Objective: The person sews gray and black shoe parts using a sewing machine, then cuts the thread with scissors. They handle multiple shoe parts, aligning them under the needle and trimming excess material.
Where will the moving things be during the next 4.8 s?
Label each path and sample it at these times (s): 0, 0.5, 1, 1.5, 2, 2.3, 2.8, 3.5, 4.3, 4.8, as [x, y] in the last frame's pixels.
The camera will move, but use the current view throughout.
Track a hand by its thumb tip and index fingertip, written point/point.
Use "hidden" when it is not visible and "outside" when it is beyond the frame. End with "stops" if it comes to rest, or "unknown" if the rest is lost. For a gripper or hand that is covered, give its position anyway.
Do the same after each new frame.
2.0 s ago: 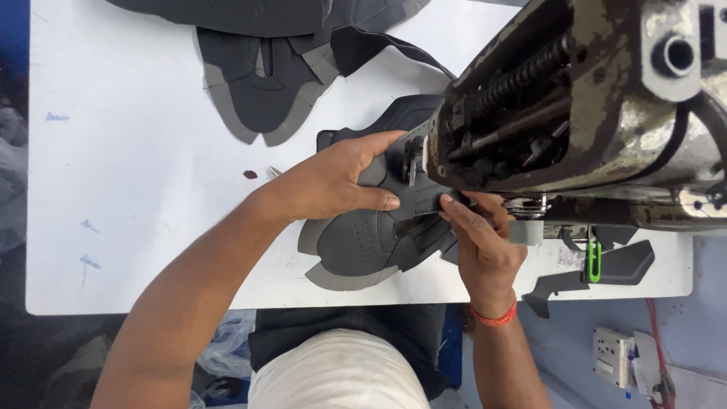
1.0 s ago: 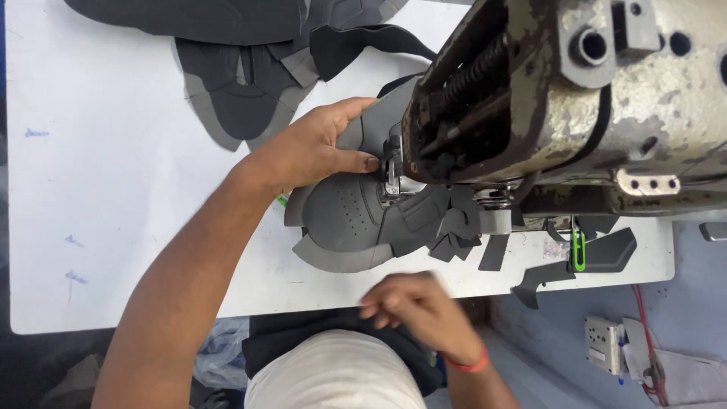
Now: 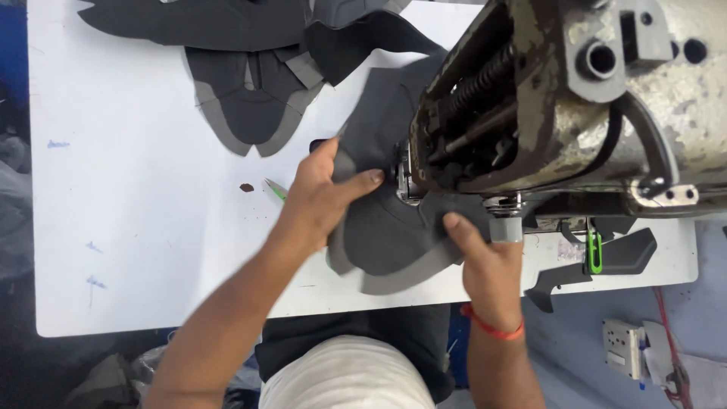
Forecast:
gray and black perforated shoe upper: [392, 193] [389, 192] [392, 191] [392, 190] [392, 183] [384, 174] stops
gray and black shoe upper: [358, 43] [358, 43] [358, 43] [358, 43] [358, 43] [319, 60] [260, 87] [179, 175] [125, 170] [295, 86]
green-handled scissors: [279, 192] [279, 192] [279, 192] [279, 192] [279, 192] [279, 192] [319, 262] [186, 374] [300, 287] [357, 246]
left hand: [384, 180]/[376, 140] [380, 199]/[366, 157] [382, 198]/[362, 166] [383, 205]/[357, 176] [283, 143]/[268, 118] [320, 42]/outside [240, 51]/outside [168, 246]/[114, 213] [111, 251]/[55, 226] [215, 187]/[195, 160]
right hand: [453, 217]/[455, 200] [466, 199]/[472, 193] [472, 189]/[493, 171] [468, 188]/[497, 164] [399, 255]/[398, 241] [341, 266]/[349, 241] [353, 282]/[368, 279] [290, 392]/[267, 366] [295, 352]/[311, 342] [370, 285]/[380, 263]

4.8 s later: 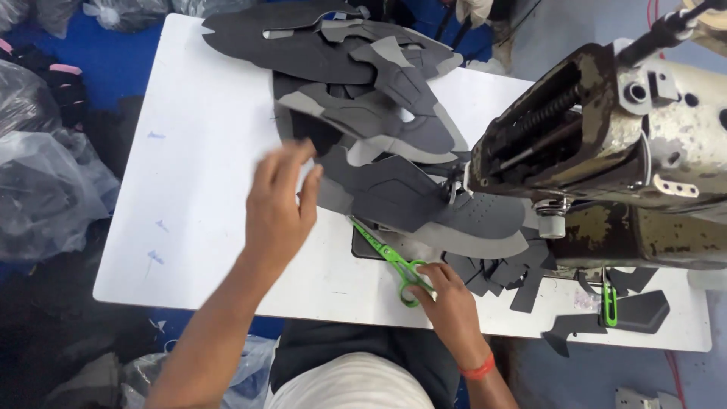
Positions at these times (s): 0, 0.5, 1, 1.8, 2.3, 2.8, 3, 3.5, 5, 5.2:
gray and black perforated shoe upper: [420, 204] [418, 207] [405, 192] [402, 169] [399, 171] [396, 168] [399, 171] [433, 164] [374, 231] [375, 232]
green-handled scissors: [394, 259] [404, 270] stops
left hand: [317, 170]/[310, 146] [414, 208]/[428, 227] [443, 204]/[442, 202] [442, 178]/[444, 175] [430, 178]/[433, 159] [424, 190]/[422, 178] [426, 191]/[424, 185] [416, 165]/[428, 154] [379, 255]/[378, 227] [380, 256]/[378, 228]
right hand: [410, 289]/[421, 270] [489, 260]/[514, 244] [474, 238]/[487, 213] [488, 201]/[482, 202] [414, 299]/[414, 290] [410, 294]/[413, 287] [410, 294]/[412, 286] [411, 295]/[414, 287] [420, 279]/[426, 248] [419, 277]/[422, 251]

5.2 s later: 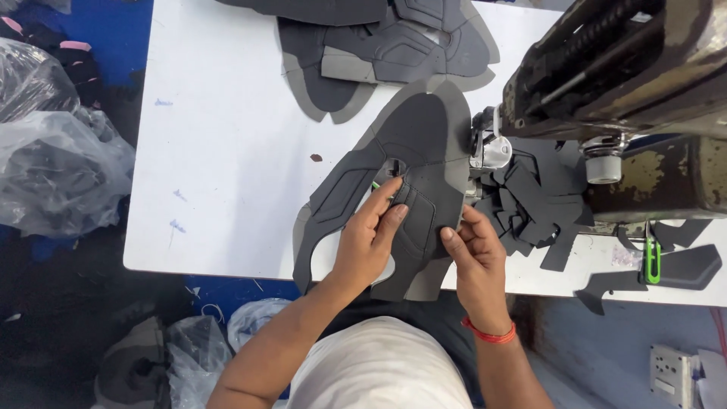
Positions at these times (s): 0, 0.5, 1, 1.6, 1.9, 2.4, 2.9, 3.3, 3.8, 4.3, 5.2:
gray and black perforated shoe upper: [394, 187] [404, 182] [395, 188] [393, 190] [393, 188] [403, 200] [411, 201] [408, 202] [405, 211] [431, 192] [394, 188]
left hand: [404, 210]/[400, 181] [362, 233]/[366, 213] [343, 224]/[333, 198] [328, 219]/[330, 194] [329, 219]/[327, 191] [415, 270]/[408, 200] [388, 196]/[396, 189] [388, 200]/[412, 202] [391, 212]/[412, 209] [417, 224]/[416, 215] [344, 216]/[340, 198]
right hand: [446, 231]/[448, 203] [449, 227]/[448, 205] [450, 228]/[449, 205] [450, 226]/[452, 203] [450, 226]/[449, 203] [431, 254]/[418, 216] [391, 273]/[394, 262] [543, 213]/[589, 207] [561, 179]/[608, 184] [463, 257]/[478, 207] [449, 239]/[451, 206]

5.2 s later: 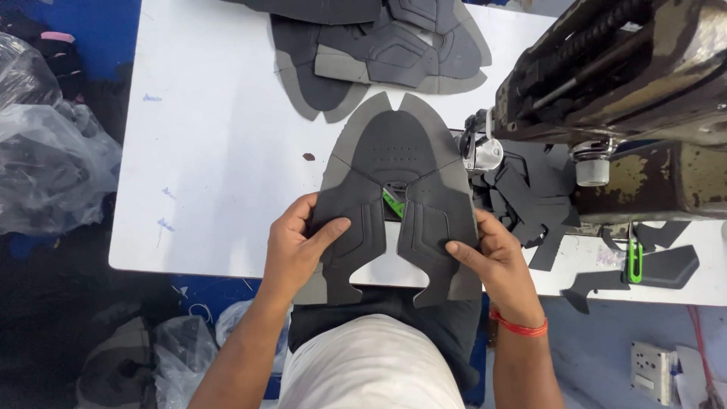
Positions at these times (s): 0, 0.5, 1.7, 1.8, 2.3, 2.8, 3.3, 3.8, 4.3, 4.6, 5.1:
gray and black perforated shoe upper: [395, 193] [397, 197] [396, 197] [397, 197] [396, 195] [385, 151] [430, 51] [378, 169] [392, 196] stops
left hand: [346, 221]/[341, 203] [346, 224]/[344, 204] [337, 234]/[337, 204] [337, 234]/[337, 205] [338, 233]/[336, 204] [320, 161]/[311, 136] outside [355, 152]/[333, 158] [350, 241]/[341, 202] [333, 235]/[333, 198] [331, 234]/[328, 194]
right hand: [449, 244]/[450, 212] [455, 263]/[455, 235] [451, 256]/[454, 232] [451, 256]/[455, 232] [450, 257]/[453, 232] [463, 266]/[445, 261] [447, 264]/[449, 262] [473, 249]/[449, 248] [448, 250]/[447, 220] stops

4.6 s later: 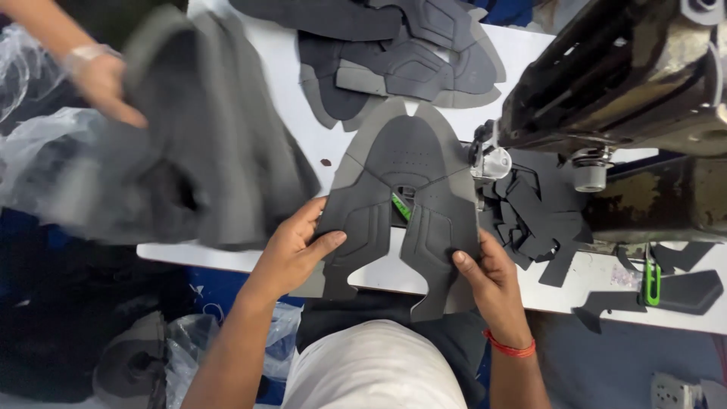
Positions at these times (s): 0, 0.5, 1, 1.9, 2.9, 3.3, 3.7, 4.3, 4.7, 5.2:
left hand: [344, 235]/[346, 200] [341, 234]/[341, 196] [337, 223]/[335, 193] [330, 217]/[336, 192] stops
right hand: [456, 255]/[457, 226] [455, 252]/[452, 226] [451, 263]/[450, 239] [447, 269]/[444, 250] [448, 271]/[444, 252] [447, 269]/[443, 252] [446, 269]/[442, 252] [443, 265]/[438, 247] stops

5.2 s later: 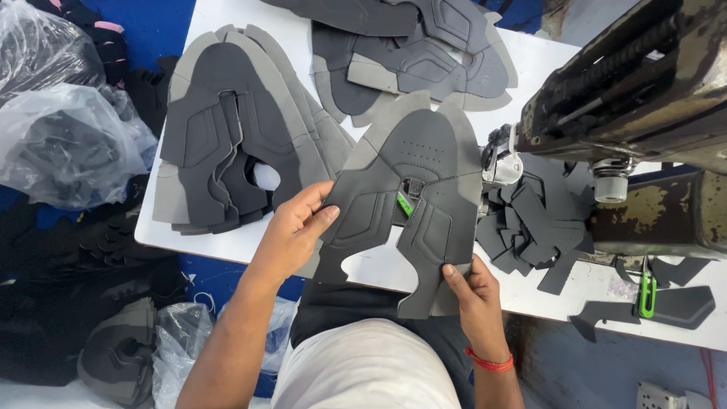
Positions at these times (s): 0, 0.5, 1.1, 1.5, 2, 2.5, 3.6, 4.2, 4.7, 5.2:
gray and black perforated shoe upper: [407, 193] [407, 193] [407, 192] [417, 210] [431, 225] [431, 223] hidden [434, 141] stops
small black shoe panel: hidden hidden hidden hidden hidden hidden hidden [560, 228] [615, 253] [608, 256]
left hand: [337, 210]/[345, 185] [337, 212]/[342, 186] [346, 220]/[341, 187] [364, 251]/[352, 239] [384, 280]/[385, 279] [383, 279]/[389, 274] unknown
right hand: [447, 267]/[442, 251] [447, 267]/[443, 250] [446, 267]/[442, 250] [490, 264]/[483, 255] [542, 251]/[544, 240] [541, 256]/[542, 241] [554, 250]/[572, 230] [555, 254]/[579, 244] [587, 281]/[600, 281] [578, 283]/[588, 283]

